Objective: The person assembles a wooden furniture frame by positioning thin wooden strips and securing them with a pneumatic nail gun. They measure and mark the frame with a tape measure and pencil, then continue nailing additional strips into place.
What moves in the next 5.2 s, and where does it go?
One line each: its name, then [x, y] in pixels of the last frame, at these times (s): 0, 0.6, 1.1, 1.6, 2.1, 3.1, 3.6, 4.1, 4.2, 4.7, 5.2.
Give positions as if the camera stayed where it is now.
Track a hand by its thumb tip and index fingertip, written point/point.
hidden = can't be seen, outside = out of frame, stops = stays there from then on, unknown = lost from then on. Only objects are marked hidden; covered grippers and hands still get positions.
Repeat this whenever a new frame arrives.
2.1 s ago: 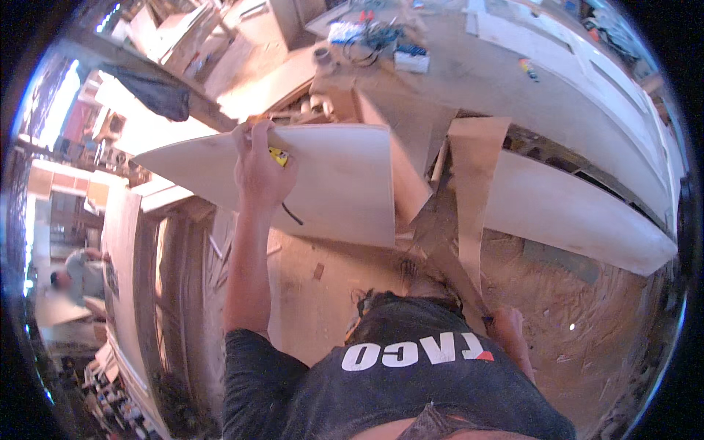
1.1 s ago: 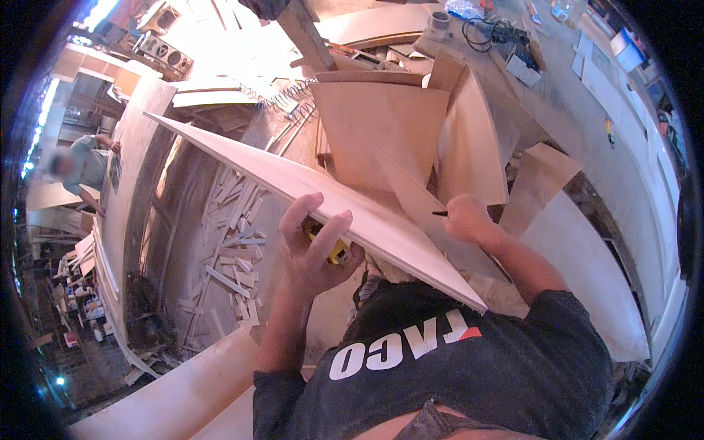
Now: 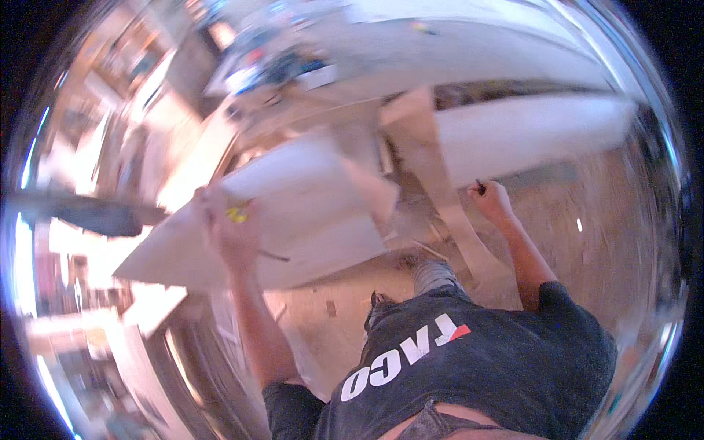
large plywood panel: [280, 214] [340, 248] hidden hidden hidden hidden [463, 381] stops
yellow tape measure: [235, 213] [331, 246] [510, 352] [563, 405] [559, 438] outside outside [604, 435] stops
black pen: [480, 186] [508, 319] [509, 389] [561, 411] outside outside hidden hidden hidden [604, 430] [600, 434]
left hand: [251, 201]/[214, 175] [346, 223]/[336, 200] [506, 360]/[510, 351] [565, 405]/[565, 403] [573, 433]/[572, 428] [598, 431]/[598, 431] [621, 398]/[623, 395] [621, 390]/[620, 390] [622, 387]/[621, 387] [621, 391]/[618, 394] [604, 430]/[606, 429]
right hand: [469, 192]/[472, 194] [425, 396]/[427, 392] [504, 389]/[506, 385] [563, 408]/[565, 403] [563, 435]/[562, 433] outside outside [603, 434]/[603, 432] stops

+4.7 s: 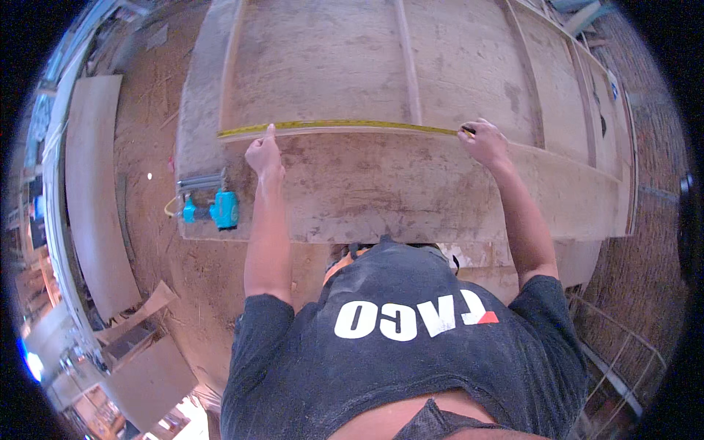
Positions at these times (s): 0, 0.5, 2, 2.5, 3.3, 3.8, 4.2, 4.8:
yellow tape measure: [469, 132] [484, 138] [483, 155] [484, 156] [482, 159] [469, 149] [470, 150] [525, 164]
black pen: [469, 129] [483, 139] [432, 141] [432, 142] [455, 152] [486, 139] [486, 141] [529, 159]
left hand: [275, 127]/[278, 138] [450, 142]/[454, 131] [475, 145]/[471, 143] [475, 145]/[471, 142] [471, 150]/[469, 147] [462, 146]/[460, 142] [462, 143]/[460, 140] [450, 142]/[451, 138]
right hand: [464, 133]/[467, 129] [478, 139]/[479, 136] [421, 140]/[419, 131] [421, 140]/[419, 132] [440, 144]/[436, 133] [468, 154]/[475, 142] [469, 152]/[478, 146] [522, 163]/[527, 161]

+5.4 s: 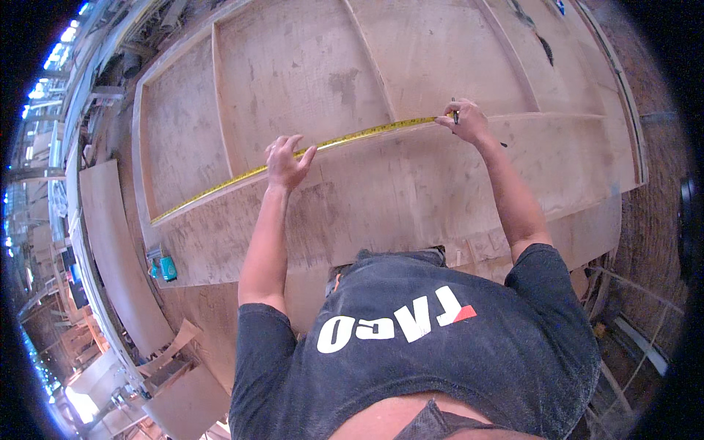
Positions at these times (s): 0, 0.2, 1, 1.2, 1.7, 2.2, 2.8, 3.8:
yellow tape measure: [453, 117] [455, 121] [452, 126] [453, 125] [452, 128] [451, 144] stops
black pen: [454, 111] [459, 116] [456, 120] [457, 120] [455, 122] [441, 159] [422, 159] [419, 158]
left hand: [314, 149]/[301, 138] [351, 126]/[343, 120] [383, 129]/[380, 130] [403, 118]/[399, 114] [413, 131]/[412, 128] stops
right hand: [438, 120]/[449, 118] [443, 124]/[452, 121] [444, 127]/[452, 124] [444, 127]/[452, 124] [443, 130]/[449, 124] [428, 151]/[425, 147] [405, 148]/[404, 144] [403, 149]/[403, 144]

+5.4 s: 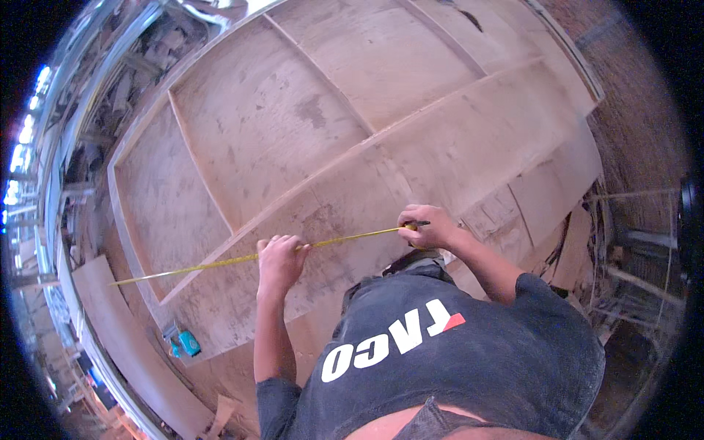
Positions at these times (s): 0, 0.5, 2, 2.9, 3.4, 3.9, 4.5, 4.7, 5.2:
yellow tape measure: [411, 229] [379, 284] [413, 142] [422, 122] [422, 119] [423, 118] [422, 118] [430, 117] [453, 136]
black pen: [417, 223] [381, 257] [548, 88] [537, 78] [535, 67] [503, 65] [502, 68] [502, 68] hidden
left hand: [310, 245]/[302, 245] [358, 266]/[354, 249] [402, 153]/[395, 157] [431, 118]/[420, 119] [431, 115]/[419, 117] [432, 115]/[419, 117] [431, 114]/[418, 116] [434, 117]/[423, 119] [459, 134]/[455, 133]
right hand: [403, 230]/[404, 223] [362, 265]/[360, 260] [534, 71]/[534, 76] [519, 66]/[522, 74] [514, 55]/[511, 60] [497, 78]/[495, 78] [494, 79]/[492, 79] [494, 80]/[492, 80] [513, 79]/[513, 79]

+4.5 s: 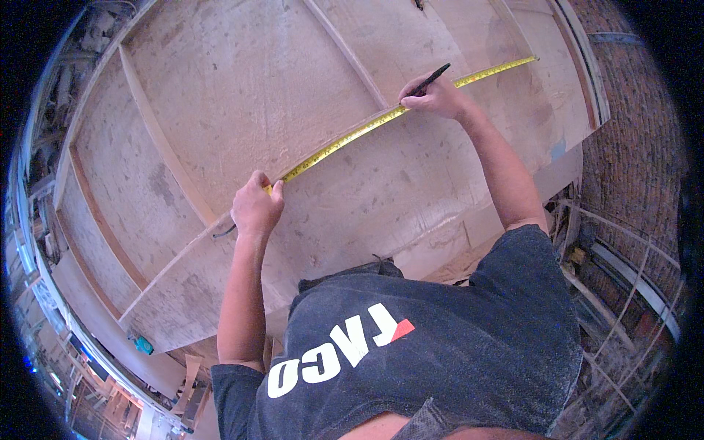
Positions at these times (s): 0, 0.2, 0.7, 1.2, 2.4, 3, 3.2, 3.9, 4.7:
yellow tape measure: [267, 190] [272, 194] [308, 208] [299, 271] [201, 354] [192, 387] [175, 387] [129, 294] [120, 321]
black pen: [427, 82] [426, 82] hidden hidden [206, 341] [193, 378] [175, 379] [143, 346] [115, 311]
left hand: [278, 183]/[265, 185] [282, 187]/[269, 189] [316, 205]/[319, 196] [312, 274]/[294, 237] [244, 348]/[247, 345] [248, 367]/[250, 364] [236, 368]/[237, 365] [224, 369]/[227, 369] [211, 371]/[213, 370]
right hand: [405, 102]/[405, 99] [405, 104]/[404, 100] [436, 108]/[438, 105] [370, 228]/[374, 222] [209, 347]/[199, 339] [197, 381]/[191, 376] [178, 382]/[173, 375] [123, 289]/[121, 282] [150, 336]/[152, 336]

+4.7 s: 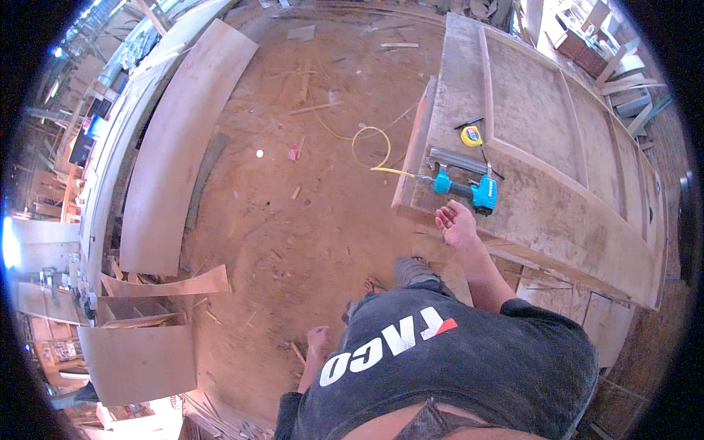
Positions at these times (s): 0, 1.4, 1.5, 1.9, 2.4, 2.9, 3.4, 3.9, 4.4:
teal pneumatic nail gun: [465, 183] [505, 204] [507, 201] [523, 194] [514, 216] [505, 256] [546, 316] [588, 312] [584, 274]
yellow air hose: [374, 159] [388, 222] [387, 224] [381, 203] [340, 158] [330, 131] [391, 149] [431, 179] [474, 202]
left hand: [328, 326]/[329, 327] [346, 240]/[364, 257] [359, 219]/[391, 240] [356, 177]/[365, 182] [305, 131]/[306, 132] [301, 91]/[302, 95] [380, 81]/[377, 82] [428, 130]/[418, 130] [533, 129]/[536, 121]
right hand: [455, 197]/[449, 202] [514, 205]/[515, 206] [514, 204]/[515, 204] [528, 201]/[529, 204] [521, 236]/[518, 240] [513, 280]/[509, 282] [546, 330]/[540, 332] [587, 324]/[580, 327] [585, 287]/[579, 289]

